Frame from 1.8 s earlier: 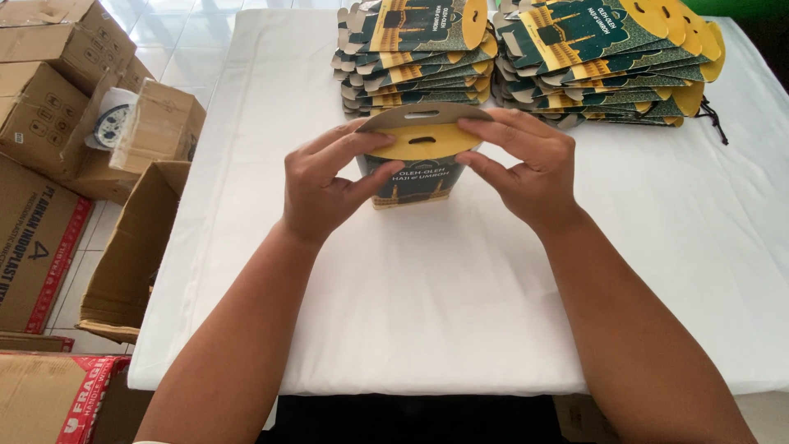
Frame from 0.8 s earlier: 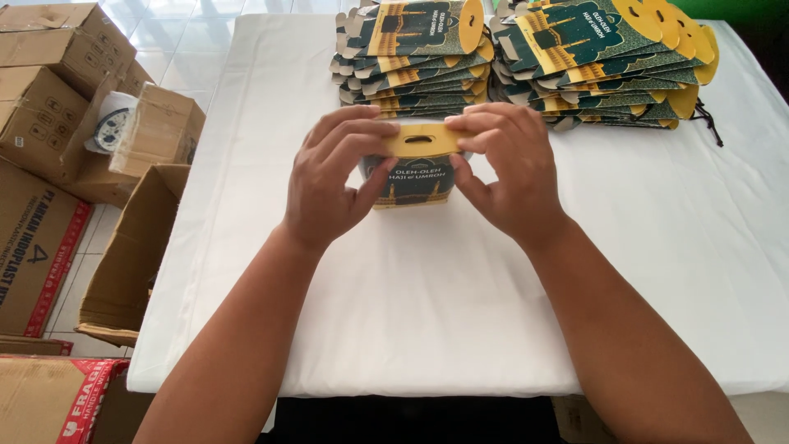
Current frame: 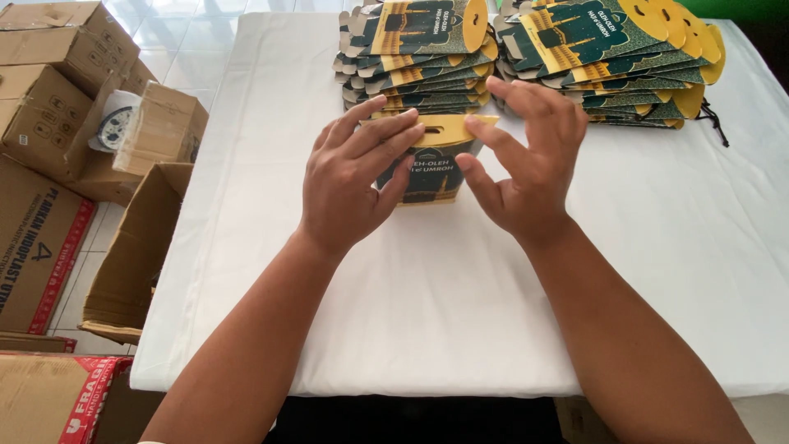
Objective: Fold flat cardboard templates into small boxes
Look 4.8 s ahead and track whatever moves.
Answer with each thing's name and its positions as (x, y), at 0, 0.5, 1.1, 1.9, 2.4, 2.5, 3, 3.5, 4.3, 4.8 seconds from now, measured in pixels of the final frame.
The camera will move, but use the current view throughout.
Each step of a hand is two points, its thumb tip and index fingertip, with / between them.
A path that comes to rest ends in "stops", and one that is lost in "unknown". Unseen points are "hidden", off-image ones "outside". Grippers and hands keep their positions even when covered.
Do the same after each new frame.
green and yellow cardboard gift box: (427, 160) (422, 156) (242, 55) hidden hidden hidden hidden hidden hidden hidden
green and yellow cardboard gift box: (592, 33) (592, 33) (592, 33) (592, 33) (592, 33) (592, 33) (582, 29) (540, 47) (390, 112) (412, 131)
left hand: (410, 152)/(422, 128) (418, 167)/(396, 95) (227, 96)/(195, 78) (238, 125)/(222, 99) (417, 184)/(417, 163) (420, 181)/(419, 162) (421, 174)/(418, 164) (425, 174)/(421, 156) (360, 126)/(370, 116) (391, 144)/(387, 124)
right hand: (460, 155)/(467, 126) (436, 161)/(503, 77) (426, 186)/(420, 136) (427, 210)/(421, 185) (482, 129)/(487, 122) (528, 96)/(534, 99) (625, 64)/(603, 57) unknown

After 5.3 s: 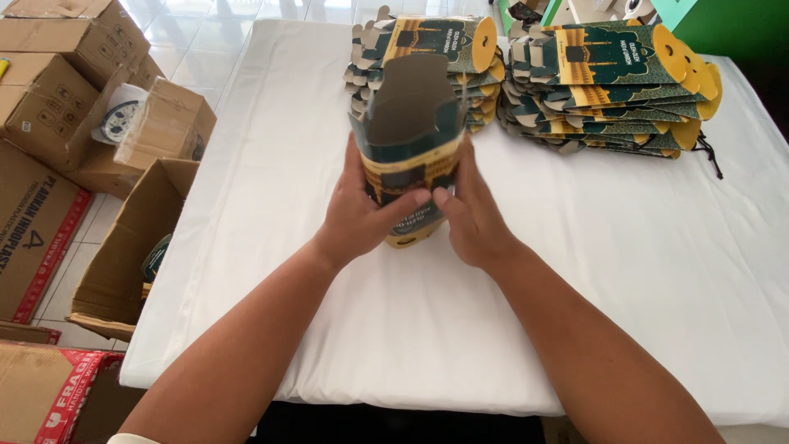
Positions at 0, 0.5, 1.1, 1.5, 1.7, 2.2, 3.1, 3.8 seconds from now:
green and yellow cardboard gift box: (411, 158) (431, 169) (426, 177) (427, 176) (427, 176) (422, 169) (438, 165) (439, 166)
left hand: (432, 201)/(386, 112) (442, 220)/(395, 119) (390, 175)/(408, 159) (384, 167)/(406, 161) (386, 168)/(406, 160) (401, 162)/(415, 138) (421, 207)/(426, 183) (421, 214)/(428, 181)
right hand: (433, 185)/(443, 115) (468, 170)/(470, 139) (457, 184)/(458, 146) (466, 176)/(454, 162) (468, 174)/(453, 162) (461, 202)/(492, 159) (450, 196)/(449, 176) (441, 210)/(441, 181)

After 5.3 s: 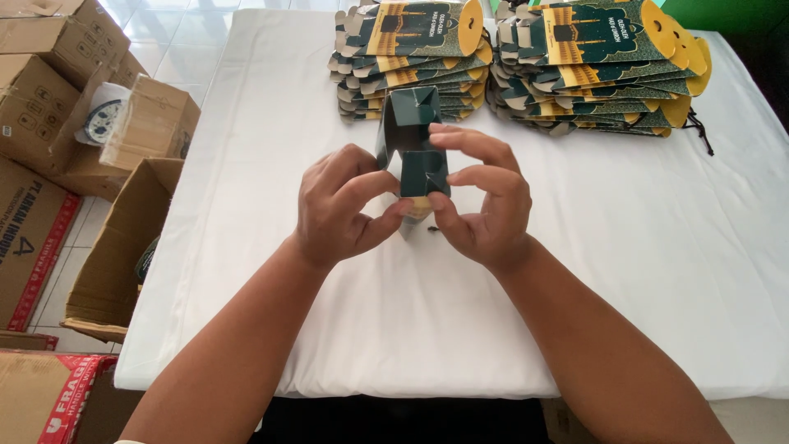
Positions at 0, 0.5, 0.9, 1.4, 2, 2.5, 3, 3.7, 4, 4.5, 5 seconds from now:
green and yellow cardboard gift box: (415, 154) (409, 150) (407, 149) (405, 132) (431, 161) (428, 160) (430, 160) (428, 160) (422, 152) (413, 163) (417, 167)
left hand: (408, 203)/(401, 179) (412, 206)/(409, 183) (410, 205)/(408, 189) (412, 175)/(369, 144) (401, 178)/(387, 170) (414, 187)/(383, 189) (413, 187)/(377, 195) (413, 184)/(362, 199) (410, 181)/(352, 188) (382, 174)/(411, 151) (419, 188)/(431, 158)
right hand: (430, 197)/(446, 180) (430, 199)/(426, 188) (421, 201)/(412, 183) (427, 230)/(398, 174) (419, 170)/(425, 158) (418, 165)/(428, 174) (422, 164)/(436, 180) (431, 175)/(433, 161) (472, 154)/(434, 127) (442, 169)/(432, 138) (441, 160)/(439, 155)

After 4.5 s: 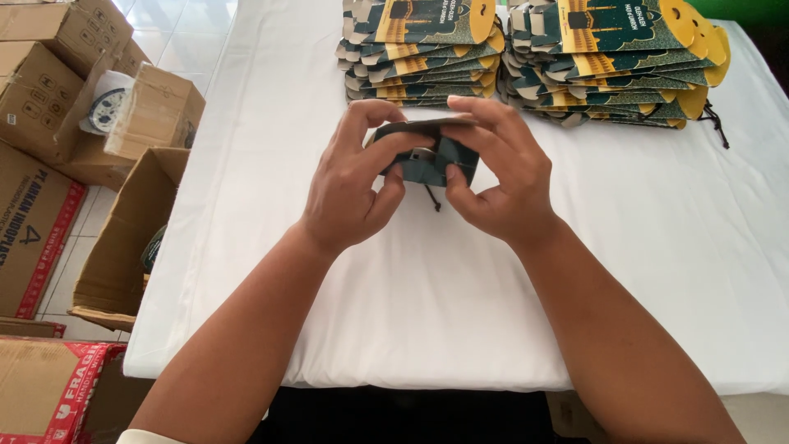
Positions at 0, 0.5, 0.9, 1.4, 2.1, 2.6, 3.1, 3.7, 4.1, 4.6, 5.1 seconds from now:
green and yellow cardboard gift box: (425, 153) (429, 157) (419, 148) (417, 125) (412, 130) (427, 160) (440, 172) (436, 170) (419, 134) (426, 139) (427, 151)
left hand: (393, 164)/(423, 140) (431, 179)/(443, 148) (425, 168)/(425, 166) (404, 162)/(386, 111) (384, 158)/(367, 94) (440, 222)/(414, 164) (441, 226)/(419, 183) (438, 221)/(413, 175) (439, 196)/(398, 99) (421, 166)/(393, 103) (425, 181)/(404, 126)
right hand: (454, 160)/(445, 127) (454, 150)/(452, 144) (435, 168)/(433, 140) (450, 145)/(463, 121) (422, 193)/(442, 134) (450, 181)/(447, 101) (470, 149)/(466, 134) (441, 170)/(450, 145) (419, 188)/(463, 96) (441, 167)/(482, 102) (444, 179)/(460, 98)

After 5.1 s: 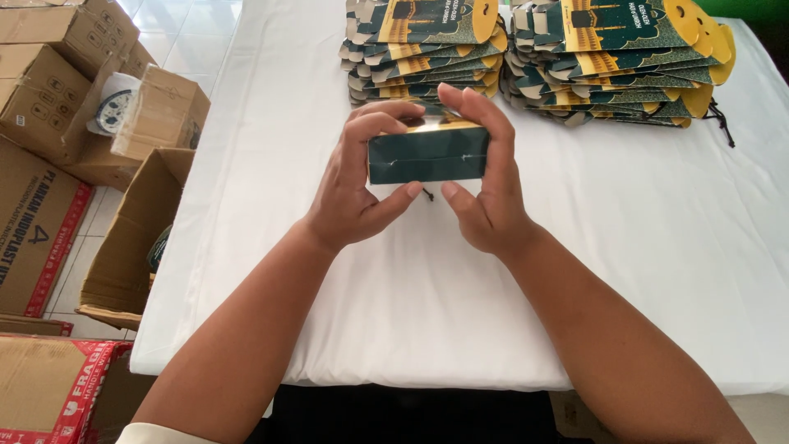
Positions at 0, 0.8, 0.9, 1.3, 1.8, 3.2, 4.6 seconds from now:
green and yellow cardboard gift box: (428, 152) (410, 98) (413, 70) (468, 92) (418, 142) (425, 161) (427, 160)
left hand: (426, 181)/(405, 127) (394, 136)/(361, 88) (367, 118)/(339, 86) (423, 159)/(383, 96) (432, 171)/(377, 104) (415, 159)/(398, 121) (410, 151)/(404, 121)
right hand: (446, 179)/(461, 99) (456, 146)/(525, 63) (470, 125)/(558, 52) (481, 120)/(504, 85) (488, 137)/(465, 136) (473, 136)/(469, 117) (457, 148)/(473, 96)

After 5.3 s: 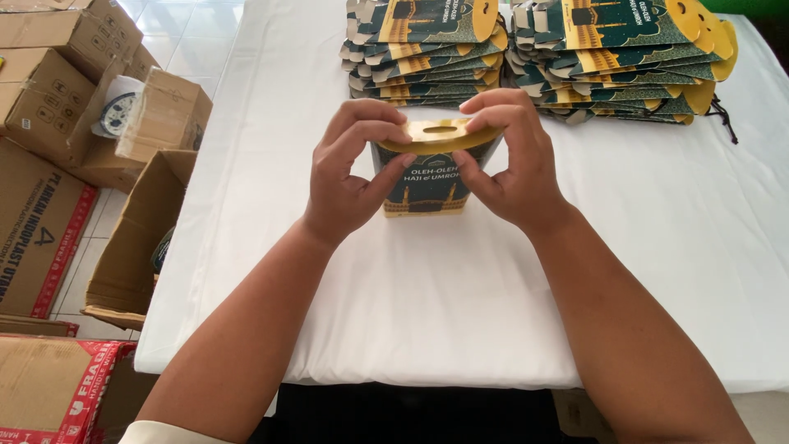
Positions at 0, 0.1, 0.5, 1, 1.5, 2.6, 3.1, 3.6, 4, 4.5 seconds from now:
green and yellow cardboard gift box: (429, 166) (428, 166) (428, 163) (427, 163) (428, 166) (429, 169) (429, 162) (150, 108) (102, 203) hidden
left hand: (416, 152)/(406, 138) (416, 151)/(405, 131) (406, 141)/(392, 117) (404, 142)/(390, 137) (408, 143)/(385, 137) (416, 152)/(405, 151) (410, 153)/(401, 136) (157, 146)/(121, 129) outside (326, 87)/(311, 68)
right hand: (453, 150)/(472, 129) (453, 149)/(471, 133) (454, 144)/(483, 111) (454, 145)/(480, 124) (456, 140)/(460, 130) (460, 138)/(460, 133) (431, 183)/(441, 122) (413, 199)/(395, 144) (422, 202)/(403, 173) (421, 200)/(410, 171)

